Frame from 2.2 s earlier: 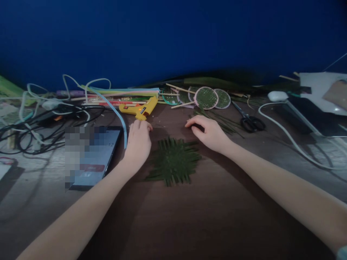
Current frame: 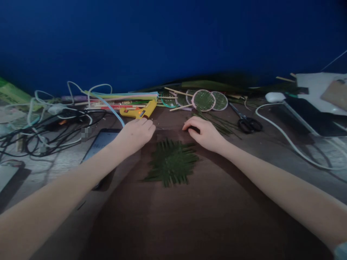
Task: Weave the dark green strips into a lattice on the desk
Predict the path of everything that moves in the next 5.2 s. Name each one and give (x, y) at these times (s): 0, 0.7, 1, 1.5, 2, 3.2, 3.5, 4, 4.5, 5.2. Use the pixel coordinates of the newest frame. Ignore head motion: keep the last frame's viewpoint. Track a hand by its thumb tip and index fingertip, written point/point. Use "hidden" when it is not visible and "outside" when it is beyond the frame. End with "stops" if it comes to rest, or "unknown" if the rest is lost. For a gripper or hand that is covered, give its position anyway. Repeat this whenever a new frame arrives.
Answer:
left hand: (147, 130)/(150, 136) (143, 134)/(145, 138) (150, 131)/(148, 137) (150, 129)/(148, 135) (146, 123)/(145, 128) (145, 128)/(145, 135) (150, 123)/(150, 128) (161, 136)/(161, 136) (162, 138)/(160, 138) (162, 138)/(161, 139)

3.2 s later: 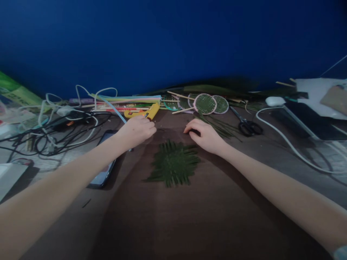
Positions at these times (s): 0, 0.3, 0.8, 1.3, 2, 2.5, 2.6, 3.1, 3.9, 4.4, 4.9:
left hand: (149, 130)/(148, 136) (154, 125)/(153, 130) (163, 138)/(164, 137) (164, 139)/(163, 139) (165, 139)/(164, 140) (158, 126)/(156, 129) (156, 124)/(156, 126) (174, 158)/(171, 153) (161, 145)/(160, 145) (157, 155)/(156, 152) (165, 155)/(164, 151)
right hand: (192, 133)/(186, 135) (193, 133)/(186, 135) (189, 134)/(185, 135) (190, 133)/(185, 136) (190, 134)/(185, 135) (190, 133)/(186, 136) (191, 133)/(186, 134) (187, 143)/(186, 143) (185, 159)/(179, 155) (176, 158)/(175, 151) (180, 156)/(175, 150)

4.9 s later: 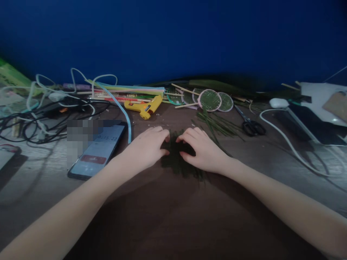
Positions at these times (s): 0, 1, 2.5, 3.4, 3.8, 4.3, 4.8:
left hand: (167, 150)/(166, 145) (167, 139)/(167, 135) (171, 152)/(165, 145) (171, 153)/(164, 143) (171, 153)/(164, 144) (171, 153)/(164, 144) (174, 153)/(184, 154)
right hand: (182, 152)/(178, 145) (184, 153)/(180, 152) (183, 149)/(182, 144) (184, 149)/(180, 142) (184, 149)/(181, 141) (183, 150)/(185, 144) (202, 127)/(195, 125)

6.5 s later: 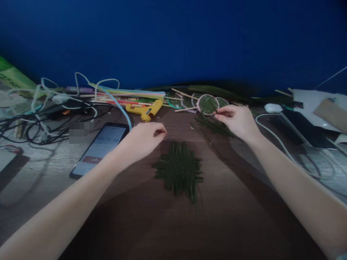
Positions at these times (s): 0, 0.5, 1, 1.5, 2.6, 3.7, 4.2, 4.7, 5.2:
thin dark green leaf strip: (215, 116) (185, 140) (186, 141) (187, 142) (190, 137) (183, 134) (181, 134) (181, 135) (181, 136)
left hand: (164, 134)/(166, 137) (174, 132)/(173, 145) (171, 141)/(171, 149) (172, 141)/(169, 144) (171, 155)/(174, 147) (172, 156)/(174, 141) (172, 156)/(172, 148) (172, 156)/(174, 144) (172, 156)/(171, 152)
right hand: (214, 117)/(213, 115) (191, 144)/(184, 142) (192, 145)/(194, 147) (194, 144)/(194, 147) (192, 137)/(191, 140) (187, 135)/(187, 138) (186, 136)/(184, 138) (185, 138)/(183, 141) (184, 138)/(183, 141)

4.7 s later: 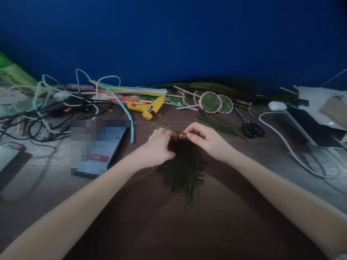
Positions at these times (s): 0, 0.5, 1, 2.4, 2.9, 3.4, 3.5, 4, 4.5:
left hand: (174, 153)/(176, 142) (174, 153)/(173, 149) stops

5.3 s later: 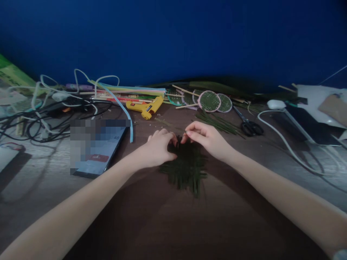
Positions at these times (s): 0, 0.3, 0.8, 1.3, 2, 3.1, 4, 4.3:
thin dark green leaf strip: (184, 131) (190, 137) (188, 147) (188, 148) stops
left hand: (176, 156)/(175, 148) (175, 155)/(175, 148) (174, 154)/(174, 147) (173, 154)/(174, 146) (174, 153)/(175, 147) (177, 152)/(177, 147) (182, 146)/(182, 149) (179, 146)/(180, 152)
right hand: (186, 133)/(187, 135) (193, 135)/(195, 139) (193, 149)/(197, 151) (195, 151)/(201, 152) (196, 151)/(204, 149) (197, 150)/(203, 150) (191, 124)/(189, 140) (187, 145)/(182, 144)

